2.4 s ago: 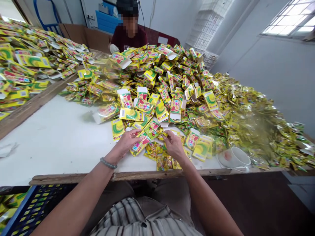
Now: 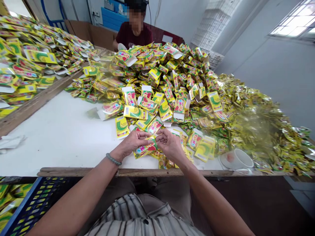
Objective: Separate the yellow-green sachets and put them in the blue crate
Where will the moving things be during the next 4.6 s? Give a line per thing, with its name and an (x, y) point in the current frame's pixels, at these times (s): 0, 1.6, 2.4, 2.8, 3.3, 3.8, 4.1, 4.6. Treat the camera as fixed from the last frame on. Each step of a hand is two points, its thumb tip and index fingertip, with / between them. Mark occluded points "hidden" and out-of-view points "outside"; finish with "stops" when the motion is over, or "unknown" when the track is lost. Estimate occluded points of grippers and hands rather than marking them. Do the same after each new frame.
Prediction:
yellow-green printed carton: hidden (178, 137) (168, 140) (153, 142) (139, 140) (135, 141) (139, 145) (141, 144)
small green sachet: hidden hidden (185, 136) (166, 136) (152, 132) hidden hidden hidden
small yellow sachet: hidden hidden hidden hidden hidden (165, 134) (153, 137) hidden
left hand: (154, 142)/(153, 136) (180, 139)/(171, 135) (171, 142)/(166, 138) (159, 141)/(157, 138) (145, 137)/(146, 129) (143, 138)/(142, 132) (147, 139)/(146, 133) (147, 139)/(147, 133)
right hand: (158, 143)/(158, 135) (187, 126)/(185, 126) (189, 134)/(189, 132) (172, 132)/(169, 129) (162, 131)/(164, 131) (164, 134)/(166, 137) (155, 136)/(155, 137) (152, 132)/(154, 133)

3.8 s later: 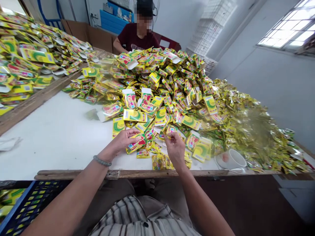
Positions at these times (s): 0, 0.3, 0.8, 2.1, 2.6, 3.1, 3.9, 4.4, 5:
yellow-green printed carton: (136, 143) (140, 146) (142, 145) (142, 146) (138, 149) hidden hidden hidden hidden
yellow-green printed carton: hidden (172, 133) (172, 133) (172, 133) (172, 133) (172, 133) (161, 145) (162, 146) (159, 144)
small yellow sachet: (165, 136) (153, 138) hidden hidden hidden hidden hidden hidden hidden
small green sachet: hidden hidden hidden hidden hidden hidden hidden (179, 140) (172, 141)
right hand: (164, 136)/(165, 139) (156, 138)/(155, 138) (153, 134)/(154, 135) (154, 137)/(154, 135) (151, 140)/(155, 132) (168, 140)/(176, 129) (191, 127)/(188, 126) (183, 137)/(183, 138) (174, 141)/(177, 146)

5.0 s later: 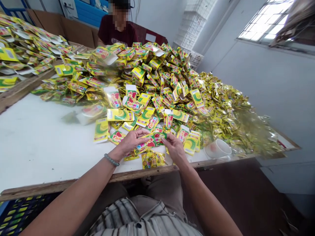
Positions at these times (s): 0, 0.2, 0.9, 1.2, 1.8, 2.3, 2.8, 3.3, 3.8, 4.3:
yellow-green printed carton: (146, 142) (147, 146) (146, 148) (145, 149) (145, 150) (146, 149) (150, 143) (150, 142) (150, 141) (148, 145)
small yellow sachet: hidden hidden (167, 146) (161, 143) (159, 144) (159, 142) hidden hidden hidden hidden
left hand: (153, 140)/(151, 135) (155, 143)/(153, 138) (154, 145)/(152, 140) (154, 144)/(153, 140) (154, 144)/(154, 141) (155, 144)/(154, 140) (154, 140)/(154, 136) (155, 140)/(154, 133) (155, 139)/(154, 133) (154, 141)/(154, 135)
right hand: (162, 138)/(166, 143) (160, 140)/(163, 144) (165, 144)/(165, 144) (159, 142)/(159, 139) (158, 146)/(156, 145) (158, 144)/(160, 139) (158, 139)/(162, 130) (159, 136)/(166, 130) (159, 134)/(166, 129) (159, 138)/(164, 133)

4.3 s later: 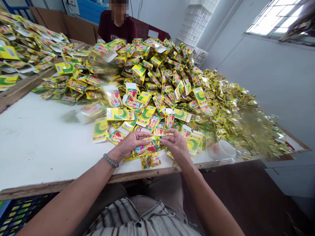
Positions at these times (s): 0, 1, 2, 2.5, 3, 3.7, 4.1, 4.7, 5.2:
yellow-green printed carton: (148, 146) (149, 147) (145, 137) hidden hidden hidden hidden hidden hidden
yellow-green printed carton: (186, 133) (186, 133) (186, 133) (173, 135) (169, 135) stops
left hand: (153, 142)/(154, 136) (154, 144)/(156, 137) (150, 140)/(148, 134) unknown
right hand: (159, 139)/(165, 133) (161, 143)/(164, 135) (160, 136)/(164, 128) (166, 135)/(172, 125) (185, 130)/(189, 120) (166, 140)/(169, 140) (170, 137)/(169, 137) (165, 141)/(166, 146) (167, 138)/(167, 143)

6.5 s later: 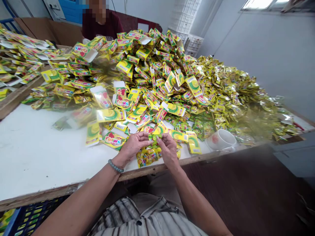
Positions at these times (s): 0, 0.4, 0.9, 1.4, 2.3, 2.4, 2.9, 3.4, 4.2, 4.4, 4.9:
yellow-green printed carton: (159, 130) (159, 130) (159, 130) (159, 130) (159, 130) (159, 130) (158, 133) (156, 138) (151, 135) (150, 141) (152, 144)
small yellow-green sachet: (154, 139) (153, 142) (155, 148) hidden hidden hidden hidden hidden hidden hidden hidden
small yellow sachet: hidden hidden hidden (164, 139) (156, 142) (157, 141) hidden hidden hidden hidden hidden
small yellow sachet: hidden hidden hidden hidden hidden hidden hidden hidden (181, 121) (173, 126) (165, 129)
left hand: (155, 143)/(152, 136) (155, 140)/(150, 141) (160, 151)/(156, 150) (151, 138)/(148, 140) (158, 146)/(153, 141) (157, 143)/(152, 138) (155, 143)/(154, 136) (156, 146)/(155, 133) (155, 139)/(151, 130) (157, 142)/(157, 134) (159, 147)/(159, 136)
right hand: (157, 138)/(158, 139) (156, 140)/(157, 139) (157, 150)/(159, 146) (163, 140)/(166, 137) (153, 144)/(151, 144) (155, 143)/(156, 143) (165, 128)/(167, 128) (165, 126)/(166, 127) (172, 120)/(173, 117) (168, 129)/(169, 126) (158, 133)/(162, 131)

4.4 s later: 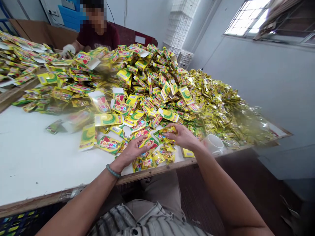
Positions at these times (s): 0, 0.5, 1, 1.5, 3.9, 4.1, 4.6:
yellow-green printed carton: (149, 144) (150, 146) (148, 147) (145, 151) hidden hidden hidden
small yellow sachet: (169, 130) (161, 133) (160, 136) hidden hidden hidden hidden
small green sachet: hidden hidden hidden hidden hidden (155, 138) (149, 143)
yellow-green printed carton: (109, 144) (109, 144) (109, 144) (109, 144) (109, 144) (107, 143) (126, 141)
left hand: (154, 146)/(153, 138) (156, 150)/(156, 140) (156, 150)/(156, 142) (154, 151)/(156, 145) (36, 119)/(38, 115) (130, 150)/(128, 147) (128, 137)/(130, 135)
right hand: (164, 133)/(165, 130) (155, 137)/(158, 136) (158, 137)/(161, 137) (155, 139)/(161, 141) (152, 140)/(150, 134) (154, 139)/(153, 135) (146, 141)/(146, 143)

